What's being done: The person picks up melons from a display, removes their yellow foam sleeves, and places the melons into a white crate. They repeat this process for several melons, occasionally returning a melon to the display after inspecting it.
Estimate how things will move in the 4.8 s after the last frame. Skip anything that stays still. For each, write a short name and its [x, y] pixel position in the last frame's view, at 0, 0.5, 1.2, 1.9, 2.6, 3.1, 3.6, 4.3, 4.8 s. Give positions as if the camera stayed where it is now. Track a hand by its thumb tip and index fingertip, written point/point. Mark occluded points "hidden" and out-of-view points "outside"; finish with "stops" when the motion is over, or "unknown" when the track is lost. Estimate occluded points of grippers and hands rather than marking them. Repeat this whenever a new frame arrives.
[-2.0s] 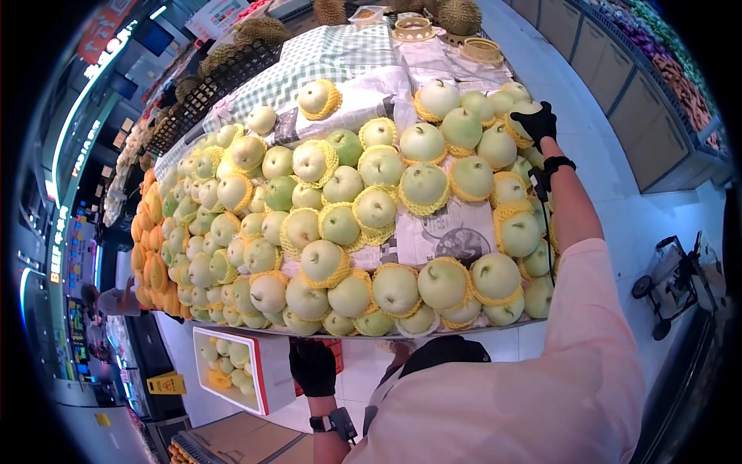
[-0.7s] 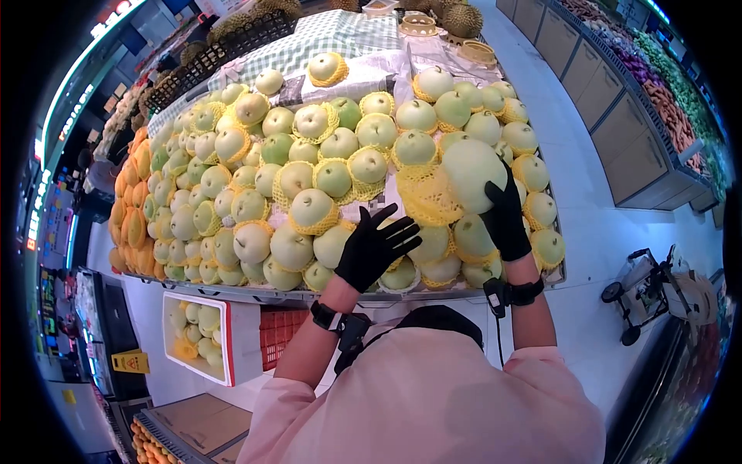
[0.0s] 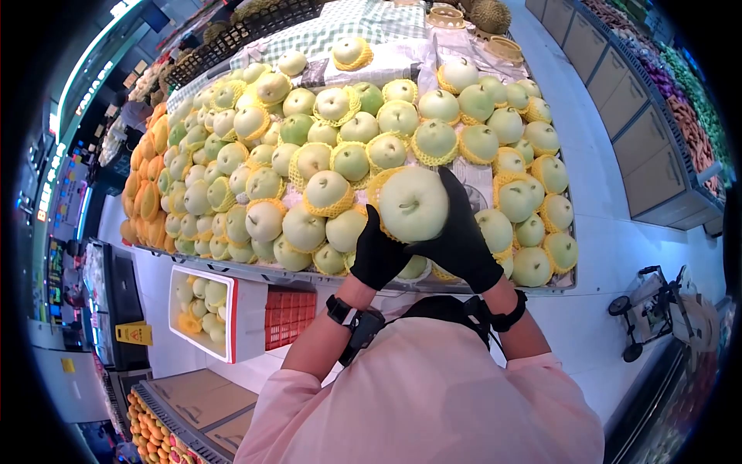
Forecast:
large pale green melon: [413, 204] [441, 196] [383, 224] [185, 371] [140, 381] [122, 346] [139, 321] [139, 324] [134, 335]
yellow foam net sleeve: [378, 191] [388, 224] [340, 252] [209, 360] [180, 367] [171, 343] [174, 324] [159, 344] [159, 344]
left hand: [370, 205]/[406, 198] [357, 224]/[387, 215] [333, 262]/[343, 247] [254, 338]/[267, 317] [212, 348]/[226, 332] [194, 330]/[204, 318] [186, 318]/[194, 318] [187, 325]/[183, 310] [189, 326]/[184, 313]
right hand: [408, 248]/[445, 172] [444, 215]/[448, 180] [423, 236]/[416, 208] [282, 341]/[275, 283] [227, 361]/[206, 329] [202, 339]/[193, 309] [186, 305]/[195, 286] [188, 312]/[188, 291] [184, 316]/[190, 304]

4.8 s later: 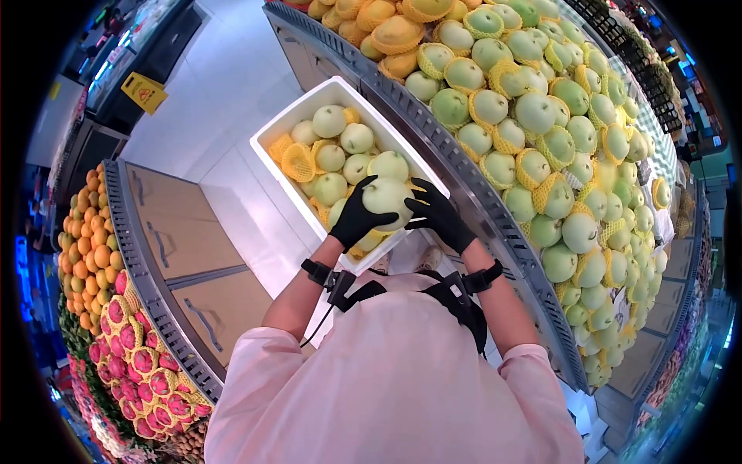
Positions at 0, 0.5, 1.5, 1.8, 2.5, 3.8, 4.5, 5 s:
large pale green melon: [387, 202] [384, 210] [396, 218] stops
left hand: [396, 218]/[379, 181] [388, 203]/[374, 199] [366, 200]/[367, 205] [362, 196]/[360, 204] [429, 201]/[418, 214] [577, 261]/[568, 269] [586, 235]/[578, 240] [608, 253]/[603, 261]
right hand: [411, 203]/[412, 186] [453, 209]/[447, 198] [486, 233]/[480, 234] [507, 249]/[503, 266] [535, 294]/[527, 294] [575, 361]/[570, 369] [584, 366]/[576, 370] [599, 352]/[604, 349]

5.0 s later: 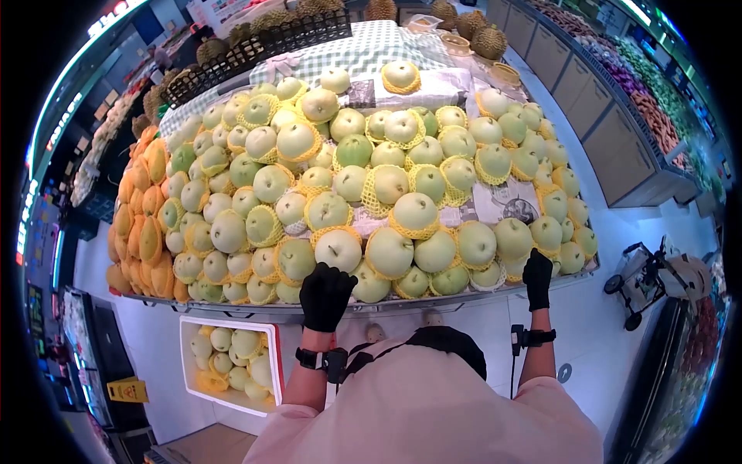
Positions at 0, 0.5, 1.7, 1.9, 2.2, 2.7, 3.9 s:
small green melon: [523, 162] [523, 162] [521, 161] [521, 160] [540, 150] [540, 200] [479, 228]
yellow foam net sleeve: [515, 172] [515, 172] [514, 164] [513, 161] [534, 158] [534, 202] [454, 228]
left hand: [318, 272]/[322, 283] [324, 279]/[331, 293] [355, 292]/[366, 307] [347, 297]/[360, 308] [370, 294]/[377, 303] [448, 245]/[456, 236] [460, 242]/[452, 226]
right hand: [528, 261]/[529, 252] [524, 213]/[523, 222] [514, 177]/[520, 143] [516, 174]/[520, 145] [536, 162]/[543, 139] [559, 207]/[541, 181] [482, 256]/[490, 210]

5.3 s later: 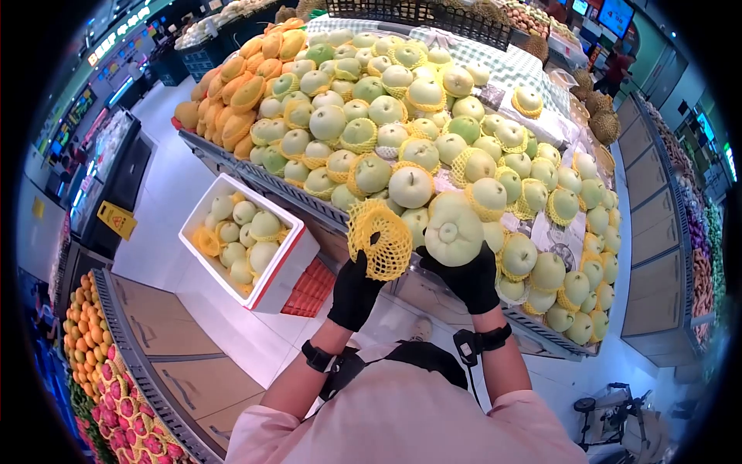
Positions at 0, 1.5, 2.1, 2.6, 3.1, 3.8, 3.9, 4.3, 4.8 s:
small green melon: [453, 235] [309, 228] [269, 212] [253, 211] [218, 227] [219, 247] stops
yellow foam net sleeve: [379, 239] [280, 215] [245, 192] [231, 202] hidden hidden hidden hidden hidden
left hand: [359, 254]/[375, 242] [319, 242]/[289, 211] [264, 222]/[248, 193] [248, 223]/[234, 196] [219, 234]/[204, 216] [215, 252]/[212, 232] [215, 253]/[210, 232] [218, 233]/[214, 231] [239, 230]/[244, 241]
right hand: [427, 260]/[441, 233] [292, 245]/[301, 209] [256, 226]/[269, 195] [238, 225]/[248, 197] [265, 227]/[269, 208] [277, 227]/[280, 221] [277, 226]/[281, 221] [294, 220]/[296, 223] [315, 225]/[318, 236]

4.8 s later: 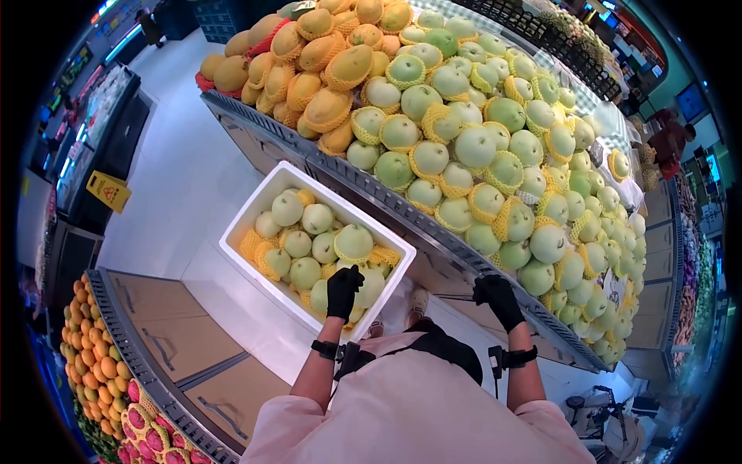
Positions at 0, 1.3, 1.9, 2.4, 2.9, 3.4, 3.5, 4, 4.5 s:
green melon with brownish base: [443, 124] [443, 124] [443, 124] [443, 124] [443, 124] [440, 120] [441, 118] [490, 127] [564, 216]
yellow foam net sleeve: [431, 119] [431, 119] [431, 119] [431, 119] [431, 119] [429, 118] [430, 117] [485, 126] [565, 216]
left hand: [355, 266]/[360, 279] [451, 240]/[454, 260] [462, 216]/[467, 235] [417, 193]/[423, 207] [380, 197]/[385, 211] [362, 210]/[366, 221] [362, 209]/[366, 220] [429, 196]/[432, 187] [560, 226]/[548, 195]
right hand: [478, 280]/[477, 291] [565, 299]/[562, 306] [585, 280]/[582, 294] [550, 214]/[562, 190] [467, 148]/[477, 118] [431, 135]/[441, 105] [432, 134]/[441, 104] [483, 147]/[502, 110] [555, 235]/[583, 203]

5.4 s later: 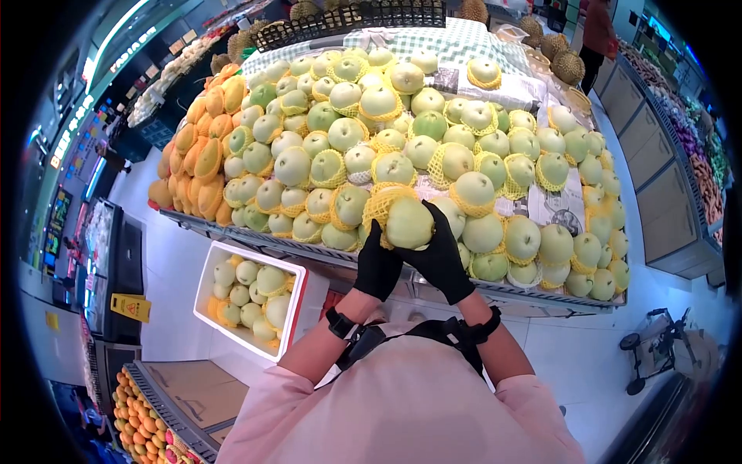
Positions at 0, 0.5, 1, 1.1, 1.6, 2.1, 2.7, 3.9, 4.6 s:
green melon with brownish base: [409, 223] [418, 218] [334, 242] [322, 248] [272, 278] [254, 289] [243, 308] [240, 317] [223, 321]
yellow foam net sleeve: [384, 210] [352, 236] [311, 283] [300, 289] [250, 306] stops
left hand: [371, 220]/[393, 210] [338, 240]/[352, 227] [294, 291]/[301, 288] [285, 298]/[290, 297] [240, 312]/[246, 313] [237, 313]/[245, 310] [246, 307]/[247, 299] [253, 303]/[238, 299] [249, 295]/[252, 302]
right hand: [395, 250]/[425, 203] [412, 246]/[410, 226] [352, 244]/[342, 245] [337, 249]/[332, 245] [283, 280]/[291, 268] [265, 298]/[265, 277] [258, 312]/[258, 287] [339, 290]/[344, 284] [357, 286]/[360, 291]

